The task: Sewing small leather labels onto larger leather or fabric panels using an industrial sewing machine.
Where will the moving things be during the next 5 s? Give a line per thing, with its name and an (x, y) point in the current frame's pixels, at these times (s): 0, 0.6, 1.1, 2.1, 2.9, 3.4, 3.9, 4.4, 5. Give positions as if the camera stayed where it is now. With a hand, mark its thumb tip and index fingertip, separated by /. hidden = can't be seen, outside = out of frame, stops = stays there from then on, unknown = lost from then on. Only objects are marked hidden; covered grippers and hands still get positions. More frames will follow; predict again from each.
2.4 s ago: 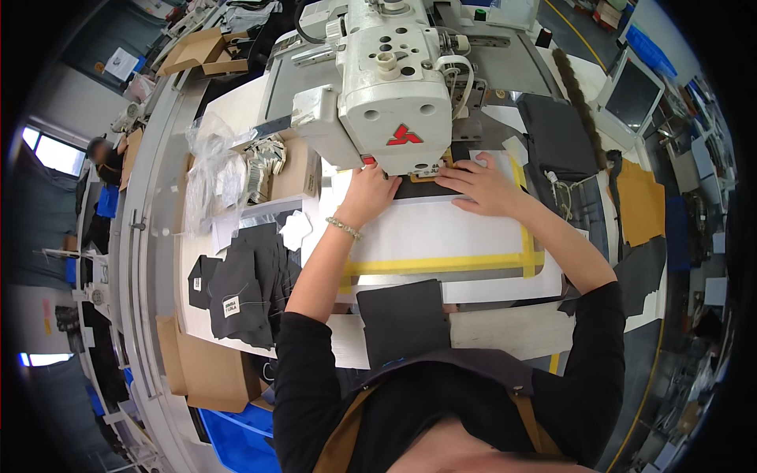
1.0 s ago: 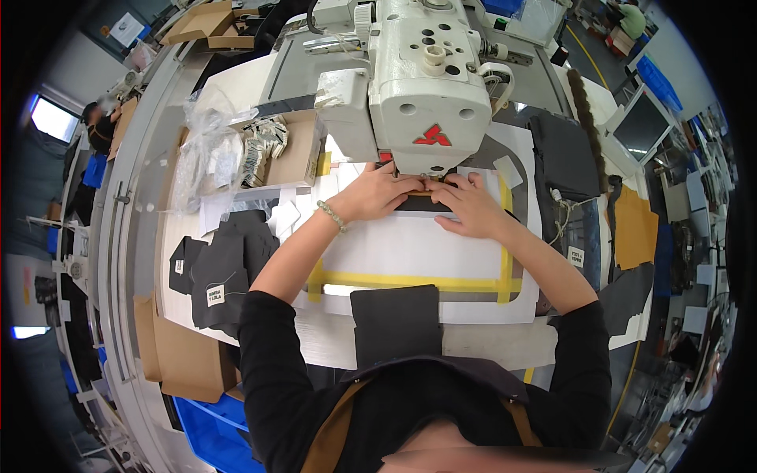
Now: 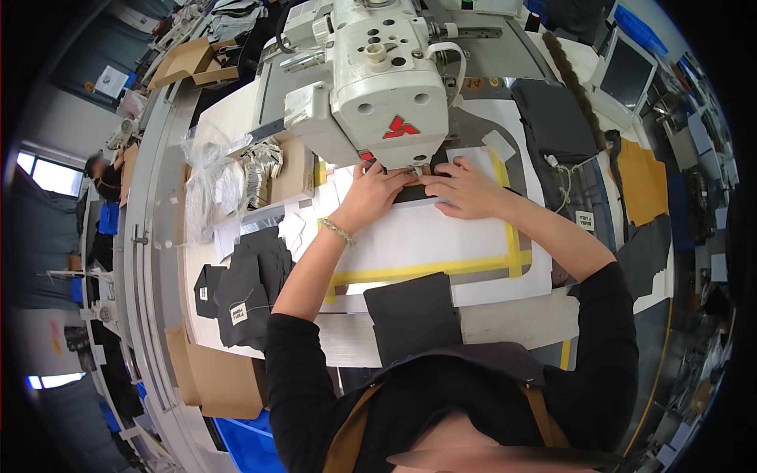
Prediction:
black panel with white label: (413, 192) (412, 182) (415, 189) (438, 188) (443, 186) (438, 185) (438, 184) (435, 212) (422, 273)
left hand: (398, 189)/(412, 179) (392, 180)/(408, 169) (388, 198)/(398, 184) (401, 196)/(404, 191) (417, 204)/(421, 199) (414, 208)/(416, 205) (421, 212)/(422, 211) (446, 262)/(448, 259) (456, 308)/(466, 303)
right hand: (437, 205)/(430, 189) (437, 197)/(433, 187) (449, 205)/(439, 192) (461, 199)/(462, 180) (463, 195)/(462, 178) (474, 187)/(471, 186) (479, 184)/(478, 184) (504, 220)/(500, 217) (540, 223)/(548, 209)

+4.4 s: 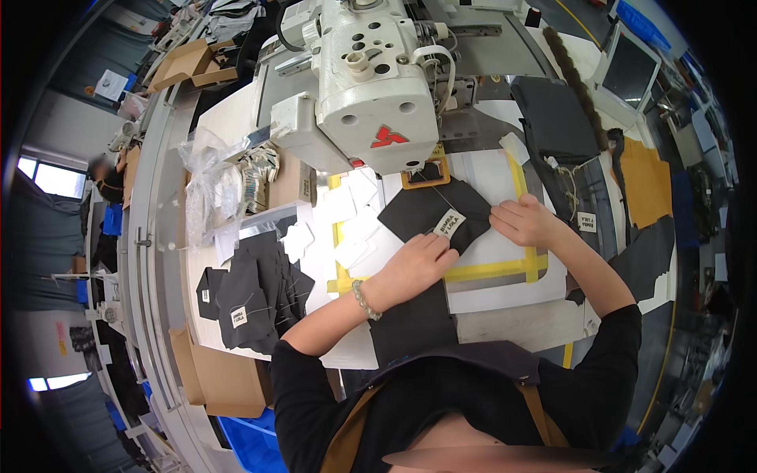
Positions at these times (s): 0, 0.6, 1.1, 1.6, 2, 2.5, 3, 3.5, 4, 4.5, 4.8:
black panel with white label: (433, 214) (421, 275) (422, 277) (424, 275) (416, 271) (403, 269) (262, 250) (245, 308) stops
green-handled thread snips: hidden (537, 212) (474, 203) (436, 214) (440, 210) (481, 212) (488, 209) (504, 197) (521, 203) (520, 205) (532, 212)
translucent white adhesive patch: hidden hidden hidden hidden hidden hidden hidden hidden (346, 230) (362, 224) (437, 267)
left hand: (443, 266)/(444, 263) (454, 311)/(464, 306) (451, 316)/(461, 312) (447, 320)/(460, 314) (416, 302)/(426, 293) (391, 263)/(388, 240) (230, 282)/(230, 270) (222, 344)/(218, 324) (361, 233)/(349, 213) (371, 234)/(368, 221) (426, 268)/(435, 246)
right hand: (503, 223)/(499, 219) (540, 225)/(548, 211) (491, 212)/(484, 198) (464, 211)/(435, 203) (466, 211)/(441, 201) (494, 219)/(479, 201) (500, 217)/(489, 198) (512, 204)/(503, 184) (527, 212)/(526, 194) (516, 223)/(514, 209) (448, 262)/(446, 257)

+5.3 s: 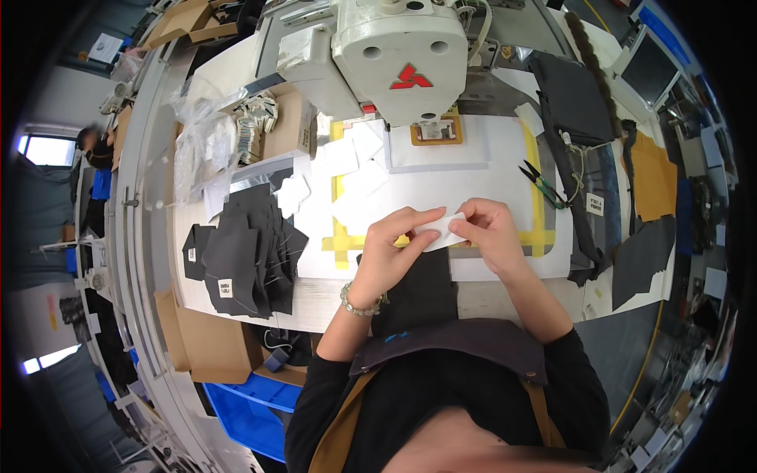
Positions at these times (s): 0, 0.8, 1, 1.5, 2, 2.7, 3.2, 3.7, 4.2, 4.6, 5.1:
translucent white adhesive patch: (440, 232) (443, 245) (442, 242) (433, 223) (433, 221) (446, 157) (439, 153) (440, 135) (444, 130) (445, 130) (436, 130)
white backing paper: (439, 234) (441, 248) (439, 248) (400, 233) hidden hidden hidden hidden hidden hidden hidden
left hand: (434, 235)/(442, 207) (431, 248)/(439, 222) (428, 247)/(439, 224) (387, 229)/(394, 221) (412, 227)/(403, 201) (441, 194)/(447, 169) (438, 190)/(438, 154) (448, 182)/(441, 147) (455, 175)/(445, 139) (453, 172)/(448, 142) (425, 247)/(428, 204)
right hand: (450, 222)/(455, 225) (461, 223)/(457, 231) (453, 229)/(453, 231) (452, 213)/(455, 214) (453, 218)/(453, 218) (469, 166)/(465, 160) (455, 184)/(454, 158) (455, 177)/(450, 151) (457, 176)/(450, 153) (457, 176)/(451, 155) (471, 195)/(466, 168)

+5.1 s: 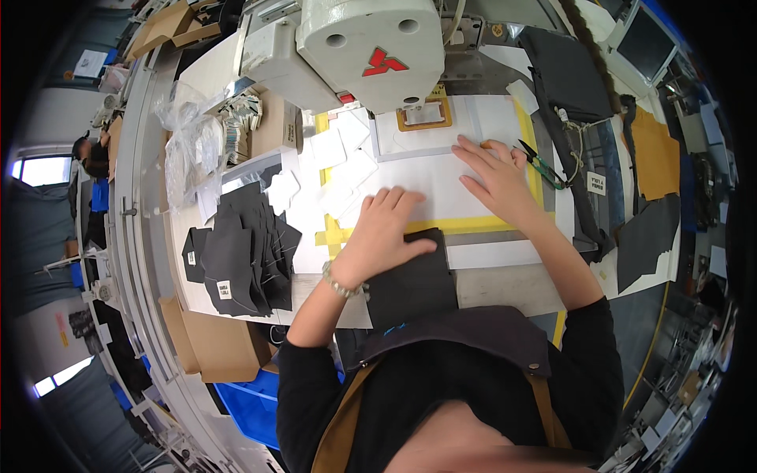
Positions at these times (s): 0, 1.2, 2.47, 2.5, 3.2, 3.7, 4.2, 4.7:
stack of black panels: (414, 284) (449, 222) stops
black panel: hidden (448, 218) (450, 219) (450, 218) (498, 165) (492, 149) (458, 123) (433, 126)
left hand: (421, 236)/(420, 193) (449, 192)/(465, 158) (441, 176)/(450, 171) (441, 178)/(448, 174) (482, 221)/(502, 188) (442, 178)/(451, 168) (416, 160)/(426, 146) (396, 154)/(401, 139)
right hand: (466, 180)/(459, 152) (484, 192)/(486, 166) (487, 202)/(487, 178) (486, 207)/(486, 184) (517, 194)/(526, 150) (508, 181)/(529, 134) (477, 132)/(487, 81) (473, 145)/(464, 126)

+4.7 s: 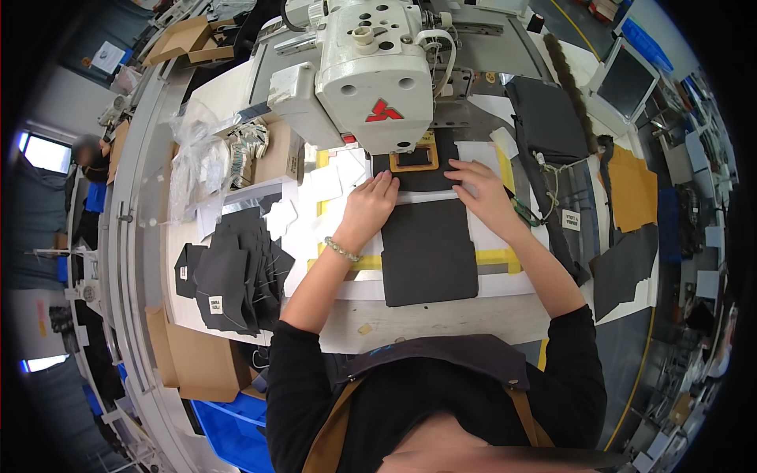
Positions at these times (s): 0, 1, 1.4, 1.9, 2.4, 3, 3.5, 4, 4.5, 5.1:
left hand: (387, 193)/(393, 179) (387, 206)/(376, 189) (385, 205)/(376, 195) (385, 206)/(383, 190) (381, 212)/(384, 189) (391, 206)/(382, 178) (397, 204)/(387, 176) (401, 203)/(389, 176) (399, 203)/(386, 177) (389, 199)/(380, 175)
right hand: (457, 187)/(450, 169) (457, 194)/(455, 182) (467, 193)/(462, 185) (463, 199)/(457, 184) (461, 204)/(456, 187) (459, 202)/(451, 182) (460, 197)/(454, 175) (467, 194)/(459, 173) (466, 193)/(458, 173) (575, 218)/(576, 200)

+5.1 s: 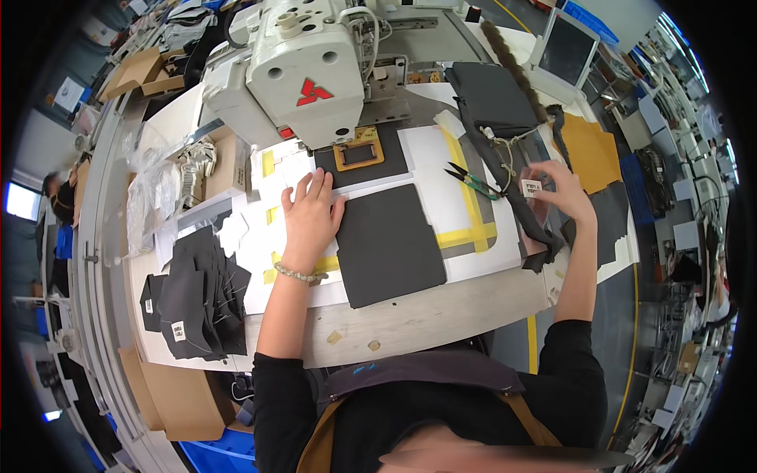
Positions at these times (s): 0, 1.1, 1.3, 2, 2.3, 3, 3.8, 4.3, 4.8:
small white printed label: (531, 188) (432, 185) (407, 186) (362, 168) (356, 159) stops
left hand: (340, 198)/(327, 175) (391, 202)/(401, 186) (389, 194)/(391, 187) (355, 181)/(353, 177) (345, 183)/(351, 176) (348, 181)/(350, 177) (353, 183)/(358, 159) (348, 180)/(330, 152) (346, 175)/(331, 152)
right hand: (535, 186)/(532, 168) (407, 183)/(382, 181) (405, 195)/(385, 184) (373, 171)/(368, 168) (371, 164)/(367, 159) (371, 163)/(366, 156) (376, 173)/(376, 160) (372, 175)/(360, 159) (375, 171)/(360, 160)

